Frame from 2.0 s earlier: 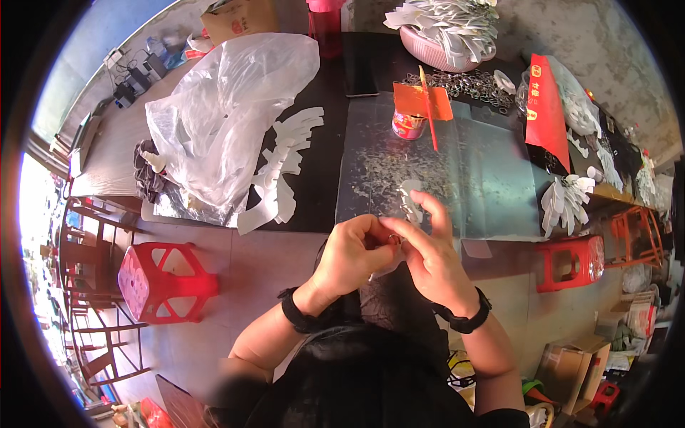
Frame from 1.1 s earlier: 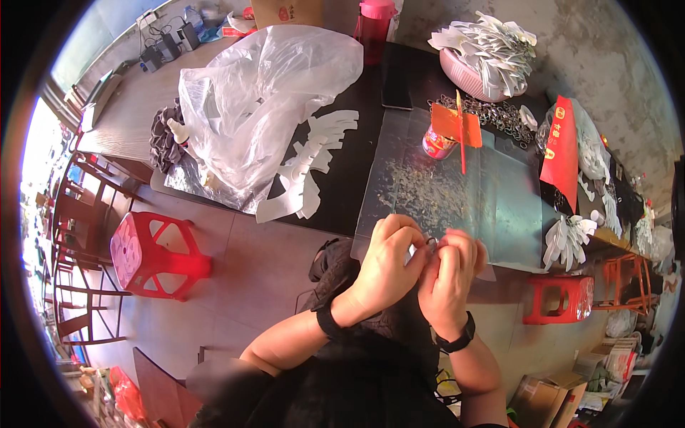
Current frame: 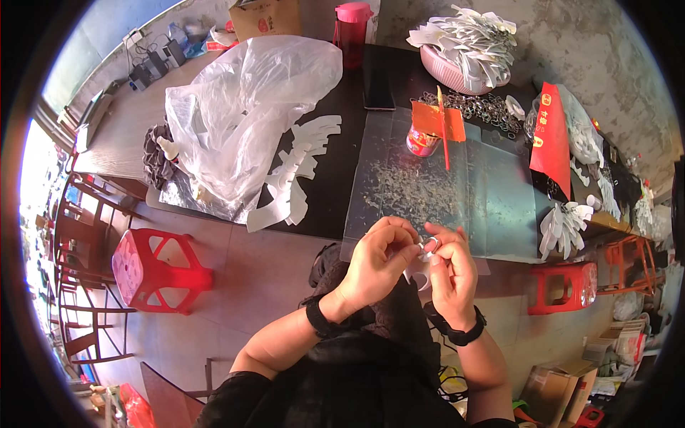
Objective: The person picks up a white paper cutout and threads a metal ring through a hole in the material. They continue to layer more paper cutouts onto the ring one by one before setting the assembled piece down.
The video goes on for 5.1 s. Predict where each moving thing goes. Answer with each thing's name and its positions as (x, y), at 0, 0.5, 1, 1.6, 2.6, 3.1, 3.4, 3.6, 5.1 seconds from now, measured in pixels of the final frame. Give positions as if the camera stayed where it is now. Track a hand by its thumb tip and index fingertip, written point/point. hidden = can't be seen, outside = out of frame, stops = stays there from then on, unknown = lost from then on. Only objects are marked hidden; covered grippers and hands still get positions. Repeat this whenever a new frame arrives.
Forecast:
white paper cutout: (418, 267) (416, 265) (415, 300) (420, 332) (432, 258) (460, 196) (475, 201) (476, 197) (538, 255)
metal ring: (430, 246) (429, 248) (429, 285) (437, 316) (447, 253) (470, 195) (485, 200) (486, 195) (546, 226)
left hand: (414, 251)/(409, 249) (416, 253)/(410, 253) (411, 283)/(402, 255) (419, 315)/(410, 289) (424, 248)/(415, 230) (452, 195)/(446, 166) (465, 200)/(459, 167) (467, 196)/(462, 159) (528, 224)/(499, 168)
right hand: (434, 256)/(436, 262) (433, 258)/(434, 265) (434, 292)/(436, 300) (438, 323)/(443, 332) (453, 261)/(458, 265) (475, 210)/(479, 203) (491, 214)/(493, 206) (492, 212)/(497, 205) (557, 239)/(568, 244)

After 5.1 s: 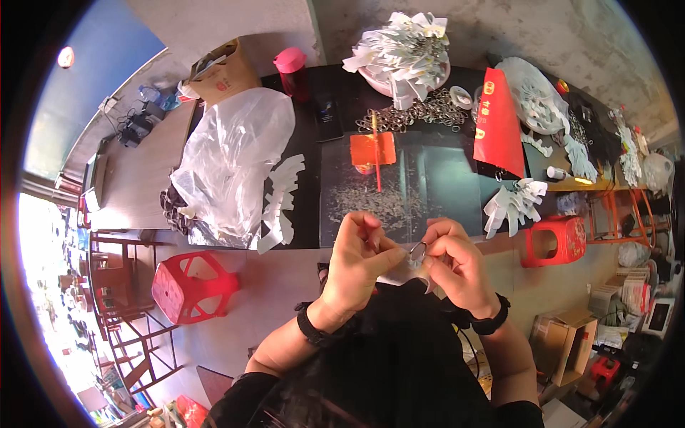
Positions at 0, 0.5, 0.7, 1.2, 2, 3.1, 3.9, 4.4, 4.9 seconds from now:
white paper cutout: (405, 272) (344, 274) (339, 267) (356, 251) (358, 255) (371, 250) (375, 226) stops
metal ring: (417, 251) (356, 253) (352, 247) (371, 231) (368, 234) (374, 234) hidden hidden (366, 214)
left hand: (399, 254)/(377, 223) (339, 249)/(322, 222) (335, 242)/(319, 217) (351, 231)/(328, 201) (359, 238)/(357, 223) (365, 237)/(359, 232) (362, 220)/(361, 216) stops
right hand: (428, 259)/(435, 263) (365, 265)/(371, 268) (361, 260)/(365, 264) (382, 243)/(381, 247) (376, 243)/(379, 249) (382, 242)/(379, 228) (383, 220)/(380, 212) (371, 223)/(369, 219) (372, 224)/(371, 220)

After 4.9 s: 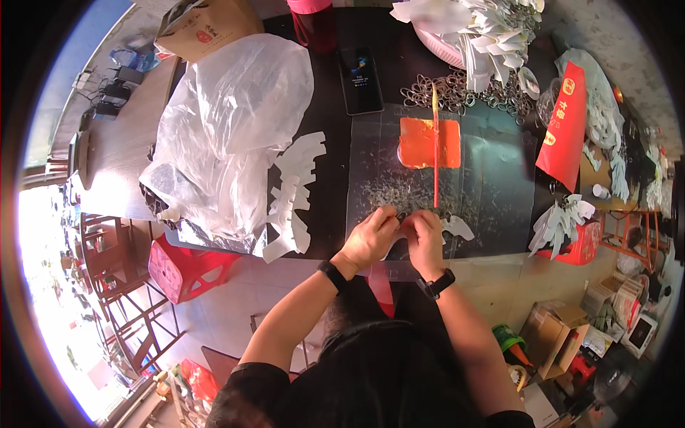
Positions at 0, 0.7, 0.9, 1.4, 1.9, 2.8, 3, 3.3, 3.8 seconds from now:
left hand: (395, 230)/(398, 223) (396, 231)/(397, 223) (390, 231)/(395, 222) (395, 234)/(397, 227) (393, 244)/(397, 233) (387, 242)/(405, 228) (385, 245)/(402, 229) (389, 247)/(401, 229) (394, 249)/(398, 231)

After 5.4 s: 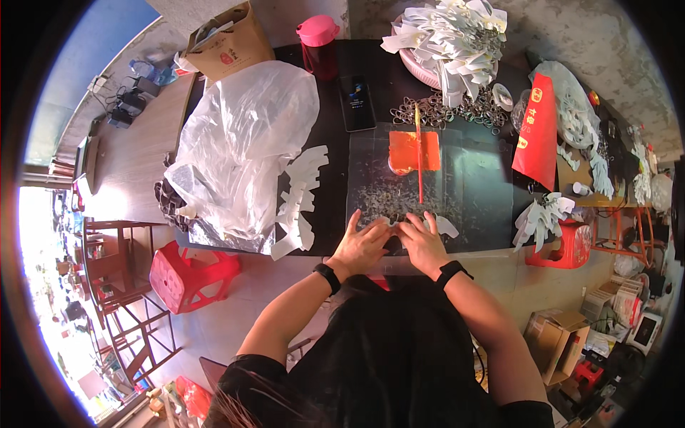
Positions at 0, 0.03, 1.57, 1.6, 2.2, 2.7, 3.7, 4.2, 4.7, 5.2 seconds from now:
white paper cutout: (395, 229) (395, 229) (403, 231) (402, 231) (397, 234) (382, 244) (323, 238) (363, 266) (372, 238) (359, 223)
left hand: (383, 252)/(390, 232) (382, 252)/(390, 232) (386, 245)/(388, 227) (386, 243)/(389, 226) (374, 237)/(364, 218) (371, 260)/(359, 250) (345, 258)/(340, 249) (325, 253)/(331, 235) (382, 258)/(384, 245) (373, 237)/(371, 234)
right hand: (404, 240)/(398, 230) (404, 240)/(399, 230) (419, 238)/(424, 219) (419, 238)/(424, 219) (414, 241)/(427, 214) (396, 253)/(405, 231) (376, 263)/(375, 239) (383, 244)/(380, 232) (397, 242)/(400, 235) (379, 221)/(386, 221)

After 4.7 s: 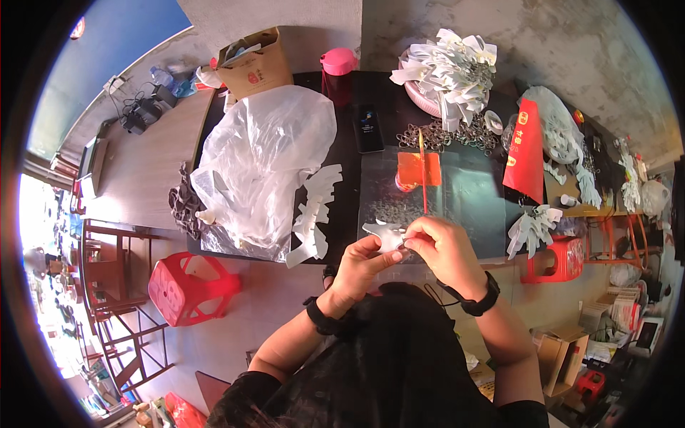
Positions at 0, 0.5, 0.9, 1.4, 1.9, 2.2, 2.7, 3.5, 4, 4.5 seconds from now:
white paper cutout: (389, 238) (375, 228) (371, 228) (381, 248) (363, 241) (363, 243) (386, 247) (388, 238) (394, 261) (387, 247)
left hand: (397, 257)/(398, 245) (388, 240)/(386, 238) (385, 236)/(381, 233) (378, 248)/(389, 243) (391, 253)/(388, 253) (388, 254)/(383, 248) (374, 247)/(391, 241) (384, 251)/(400, 243) (375, 252)/(383, 237) (396, 264)/(385, 252)
right hand: (411, 239)/(413, 233) (392, 227)/(399, 227) (388, 224)/(392, 226) (397, 230)/(398, 226) (391, 238)/(396, 235) (386, 239)/(392, 239) (401, 233)/(402, 232) (411, 248)/(405, 235) (414, 262)/(404, 250) (408, 249)/(407, 241)

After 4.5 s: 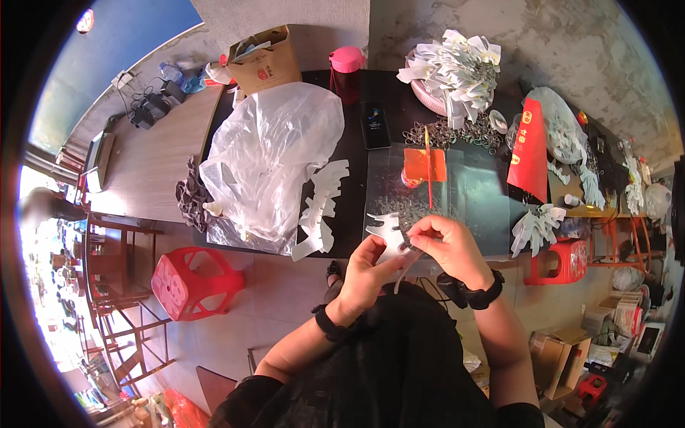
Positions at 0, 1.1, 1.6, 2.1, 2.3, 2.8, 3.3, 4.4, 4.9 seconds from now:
white paper cutout: (392, 239) (385, 238) (391, 244) (380, 246) (374, 243) (383, 237) (385, 234) (379, 229) (374, 228)
left hand: (401, 256)/(390, 244) (396, 251)/(392, 236) (403, 251)/(407, 246) (399, 252)/(399, 246) (393, 249)/(390, 243) (396, 247)/(398, 241) (402, 248)/(399, 232) (394, 236)/(389, 230) (389, 238)/(386, 232)
right hand: (413, 240)/(411, 233) (412, 243)/(413, 241) (418, 237)/(417, 233) (406, 238)/(410, 237) (398, 237)/(403, 236) (406, 229)/(409, 229) (410, 227)/(411, 227) (403, 226)/(407, 228) (400, 223)/(399, 222)

